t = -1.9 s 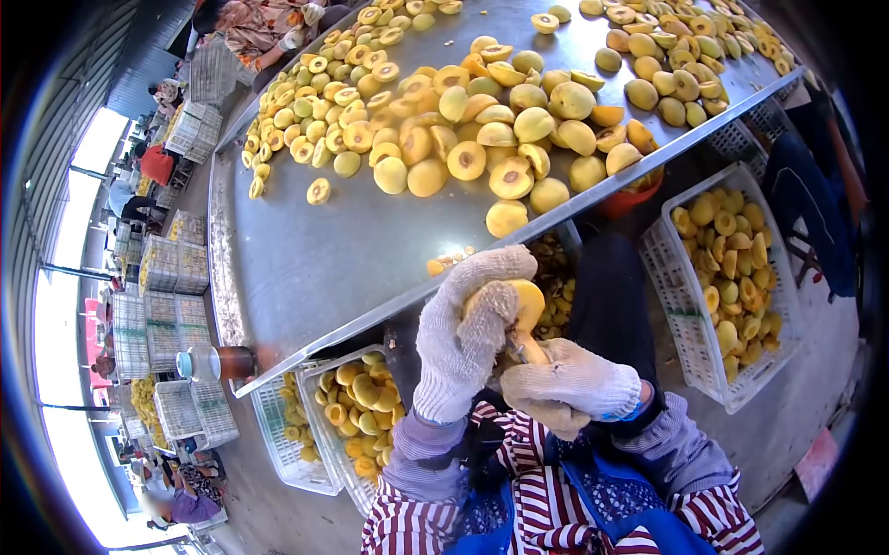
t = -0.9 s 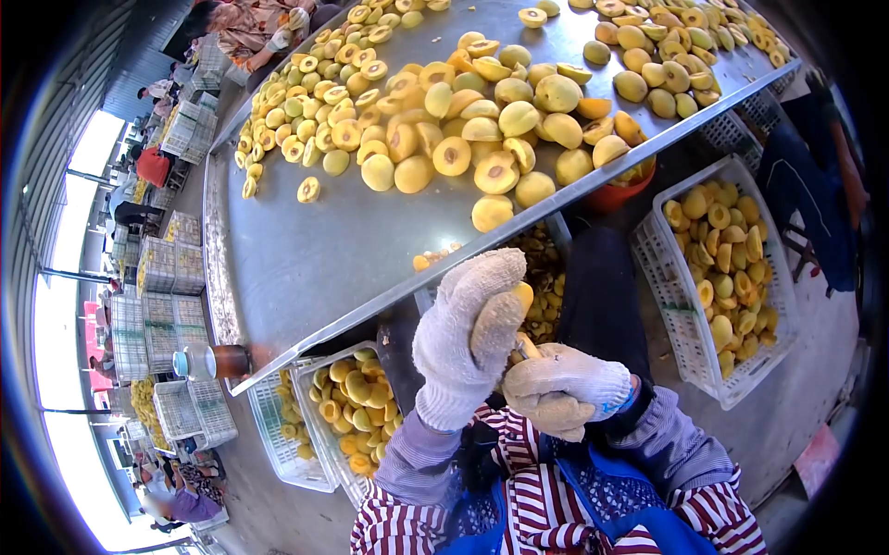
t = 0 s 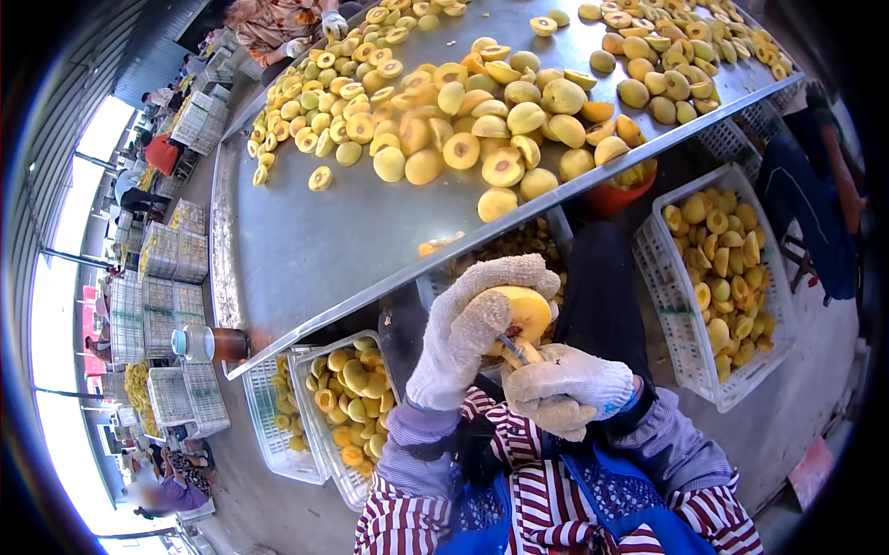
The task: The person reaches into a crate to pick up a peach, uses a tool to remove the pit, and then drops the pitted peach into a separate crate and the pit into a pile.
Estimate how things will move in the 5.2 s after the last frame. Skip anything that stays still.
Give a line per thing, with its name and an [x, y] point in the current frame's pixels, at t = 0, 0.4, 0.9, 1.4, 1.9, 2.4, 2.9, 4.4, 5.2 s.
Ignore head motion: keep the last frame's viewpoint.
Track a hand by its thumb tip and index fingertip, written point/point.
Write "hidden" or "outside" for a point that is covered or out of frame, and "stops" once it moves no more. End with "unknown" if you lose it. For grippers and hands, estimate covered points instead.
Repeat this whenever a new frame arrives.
wooden-handled pitting tool: [520, 354] [530, 376] [515, 413] [518, 363] [495, 433] [502, 383] [525, 400] [521, 350] [579, 295]
large yellow peach half: [518, 315] [533, 344] [504, 342] [502, 324] [498, 333] [485, 343] [500, 367] hidden hidden
ragged yellow peach half: [503, 166] [503, 166] [503, 166] [503, 166] [503, 166] [503, 166] [503, 166] [503, 166] [400, 197]
left hand: [504, 305]/[529, 267] [507, 321]/[535, 290] [448, 293]/[522, 282] [458, 311]/[486, 271] [440, 290]/[511, 279] [446, 345]/[465, 303] [488, 383]/[491, 319] [444, 258]/[433, 223] [482, 218]/[479, 205]
right hand: [508, 381]/[519, 406] [521, 407]/[528, 430] [492, 452]/[518, 461] [498, 393]/[507, 403] [485, 470]/[506, 469] [484, 412]/[491, 420] [519, 420]/[509, 433] [504, 373]/[521, 386] [561, 313]/[568, 324]

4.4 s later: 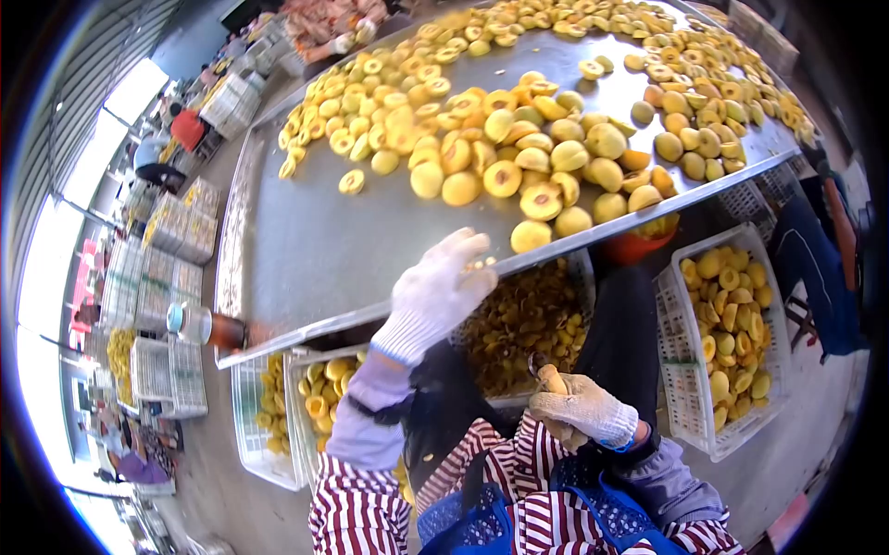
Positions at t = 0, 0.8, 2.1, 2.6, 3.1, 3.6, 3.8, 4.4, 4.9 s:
wooden-handled pitting tool: [550, 379] [605, 333] [552, 314] [532, 330] [550, 325] [554, 350] [548, 349] [530, 367] [520, 391]
yellow peach half: [572, 222] hidden [499, 245] [516, 285] [535, 281] [539, 294] [540, 301] [545, 323] [376, 344]
ragged yellow peach half: [542, 201] [442, 209] [399, 266] stops
left hand: [485, 279]/[480, 243] [519, 246]/[517, 234] [466, 218]/[499, 212] [472, 262]/[514, 246] [531, 280]/[525, 238] [558, 291]/[561, 268] [550, 291]/[547, 267] [513, 282]/[565, 276] [360, 317]/[366, 312]
right hand: [531, 400]/[545, 415] [587, 348]/[591, 360] [529, 334]/[530, 332] [507, 350]/[527, 337] [525, 352]/[531, 373] [532, 374]/[562, 406] [525, 375]/[557, 409] [531, 390]/[517, 415] [512, 426]/[523, 440]

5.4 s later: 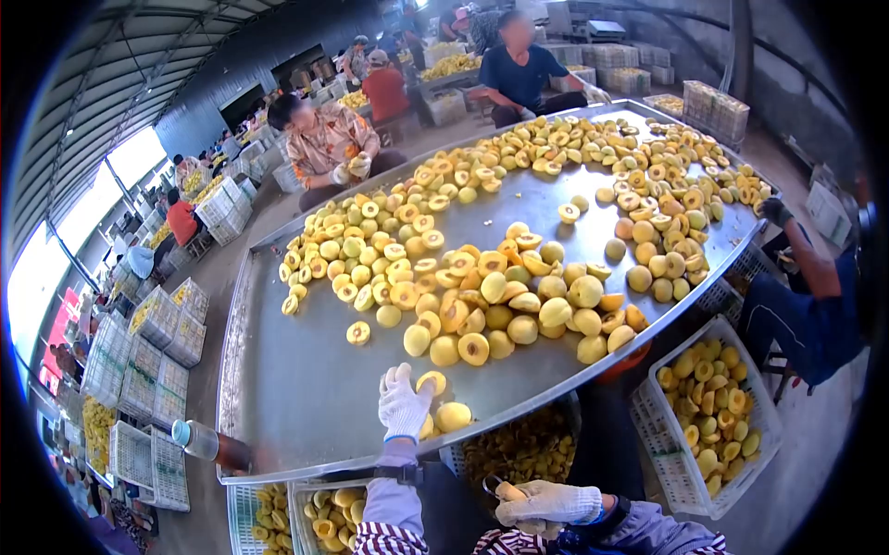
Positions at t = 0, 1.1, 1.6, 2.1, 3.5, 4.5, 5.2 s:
wooden-handled pitting tool: [508, 493] [478, 490] [501, 479] [508, 468] hidden [517, 501] [489, 490]
yellow peach half: [431, 383] [424, 383] [394, 391] [441, 431] hidden [407, 493] hidden
left hand: [430, 385]/[410, 372] [432, 384]/[417, 377] [398, 393]/[387, 381] [442, 432]/[439, 400] [539, 460]/[542, 434] [390, 471]/[411, 472] [424, 408]/[411, 402]
right hand: [496, 512]/[514, 520] [465, 504]/[492, 505] [493, 495]/[493, 495] [494, 489]/[497, 483] [521, 493]/[535, 516] [522, 519]/[516, 534] [479, 510]/[482, 512]

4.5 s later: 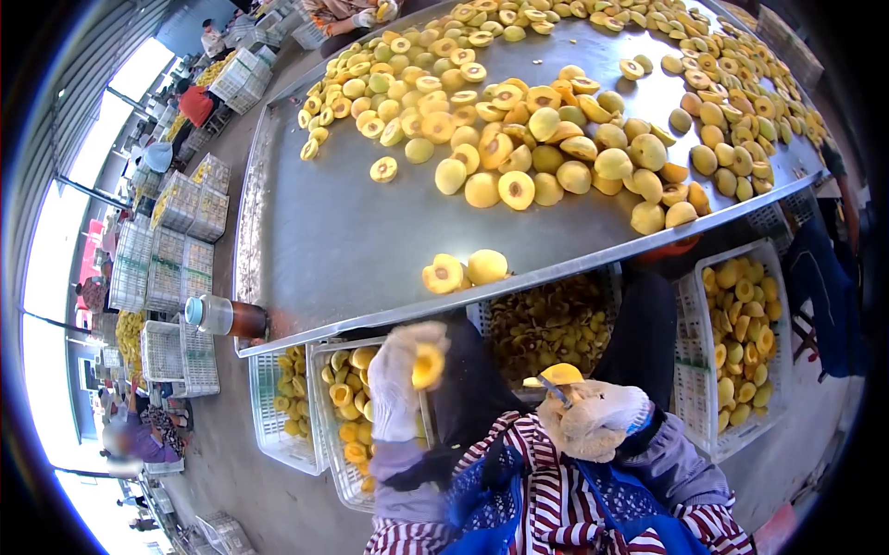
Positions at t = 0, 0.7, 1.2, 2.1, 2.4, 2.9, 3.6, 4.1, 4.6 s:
wooden-handled pitting tool: [558, 394] [524, 370] [533, 372] [550, 374] [552, 368] [574, 364] [595, 347] [567, 369] [560, 365]
ragged yellow peach half: [443, 273] [441, 258] [563, 319] [522, 340] [545, 346] [573, 335] [537, 368] [520, 350] [542, 354]
left hand: [408, 335]/[433, 336] [455, 254]/[439, 247] [576, 340]/[548, 290] [488, 331]/[502, 292] [519, 349]/[518, 298] [549, 319]/[554, 297] [553, 383]/[542, 331] [515, 350]/[511, 296] [501, 349]/[519, 297]
right hand: [562, 420]/[549, 437] [509, 396]/[511, 397] [518, 385]/[522, 375] [527, 400]/[533, 382] [531, 393]/[533, 382] [555, 390]/[555, 406] [570, 371]/[572, 360] [544, 395]/[543, 382] [541, 391]/[551, 346]

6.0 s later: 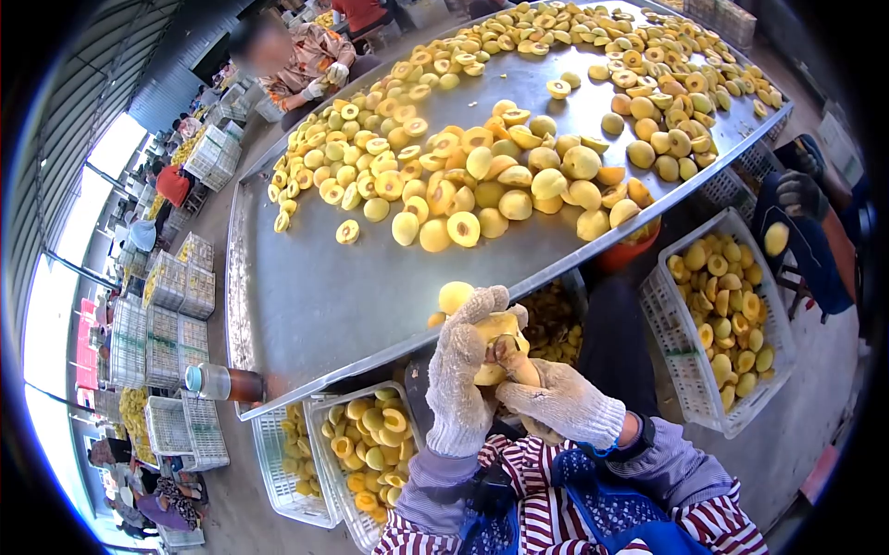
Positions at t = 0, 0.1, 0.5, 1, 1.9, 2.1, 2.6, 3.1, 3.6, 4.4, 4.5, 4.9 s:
wooden-handled pitting tool: [518, 365] [521, 370] [522, 384] [544, 369] hidden hidden [566, 397] [563, 400] [564, 416] [478, 433] [473, 429] [463, 409]
ragged yellow peach half: [497, 347] [489, 348] [505, 353] [511, 355] [563, 350] [564, 377] [592, 357] [578, 367] [391, 419] hidden hidden hidden
left hand: [462, 334]/[489, 295] [449, 337]/[478, 296] [488, 380]/[484, 321] [543, 344]/[538, 309] [589, 353]/[589, 318] [598, 367]/[613, 332] [589, 353]/[602, 332] [543, 339]/[582, 325] [352, 414]/[371, 391] [426, 509]/[408, 506] [414, 507]/[409, 501] [401, 349]/[391, 332]
right hand: [500, 392]/[499, 396] [501, 391]/[498, 391] [497, 402]/[496, 407] [536, 391]/[539, 414] [567, 387]/[595, 423] [574, 399]/[587, 422] [574, 399]/[600, 417] [566, 415]/[572, 438] [561, 432]/[596, 445] [478, 459]/[494, 462] [473, 453]/[488, 457] [463, 428]/[478, 436]

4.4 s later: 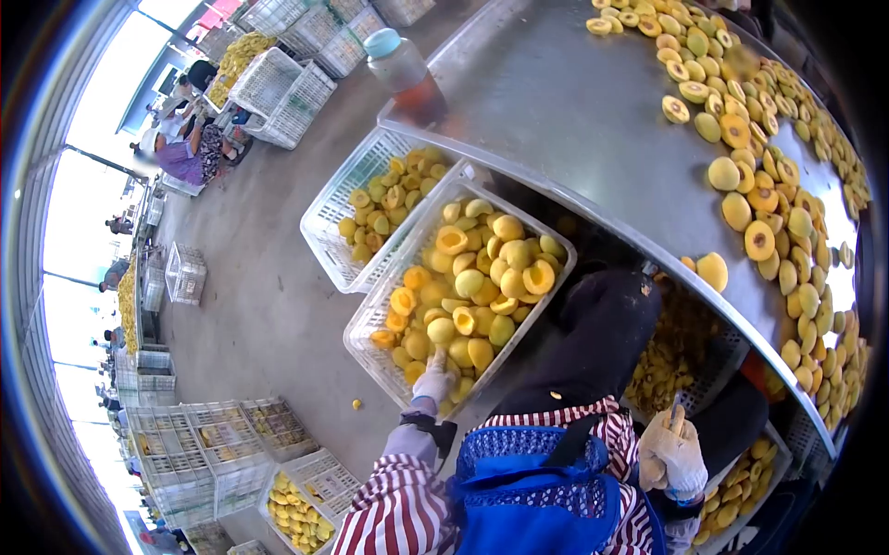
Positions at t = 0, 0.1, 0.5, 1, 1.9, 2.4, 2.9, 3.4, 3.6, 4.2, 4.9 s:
wooden-handled pitting tool: [675, 416] [674, 408] [690, 385] [734, 388] [736, 380] [737, 400] [737, 403] [745, 396] [758, 401] [741, 420] hidden
pale yellow peach half: [711, 272] [711, 272] [711, 272] [723, 291] [752, 347] [768, 374] [763, 371] [778, 373] [779, 379] [776, 392] [768, 408]
left hand: [456, 371]/[440, 349] [448, 358]/[445, 346] [693, 273]/[704, 252] [721, 255]/[721, 227] [786, 306]/[767, 322] [798, 351]/[787, 356] [804, 317]/[785, 357] [807, 354]/[793, 354] [804, 359]/[800, 354] [794, 410]/[797, 383] [783, 425]/[796, 396]
right hand: [651, 436]/[652, 449] [651, 426]/[651, 440] [671, 399]/[665, 415] [717, 399]/[708, 413] [728, 387]/[724, 375] [723, 412]/[710, 404] [726, 412]/[709, 405] [731, 405]/[717, 409] [743, 414]/[732, 433] [729, 424]/[725, 436] [715, 433]/[712, 412]

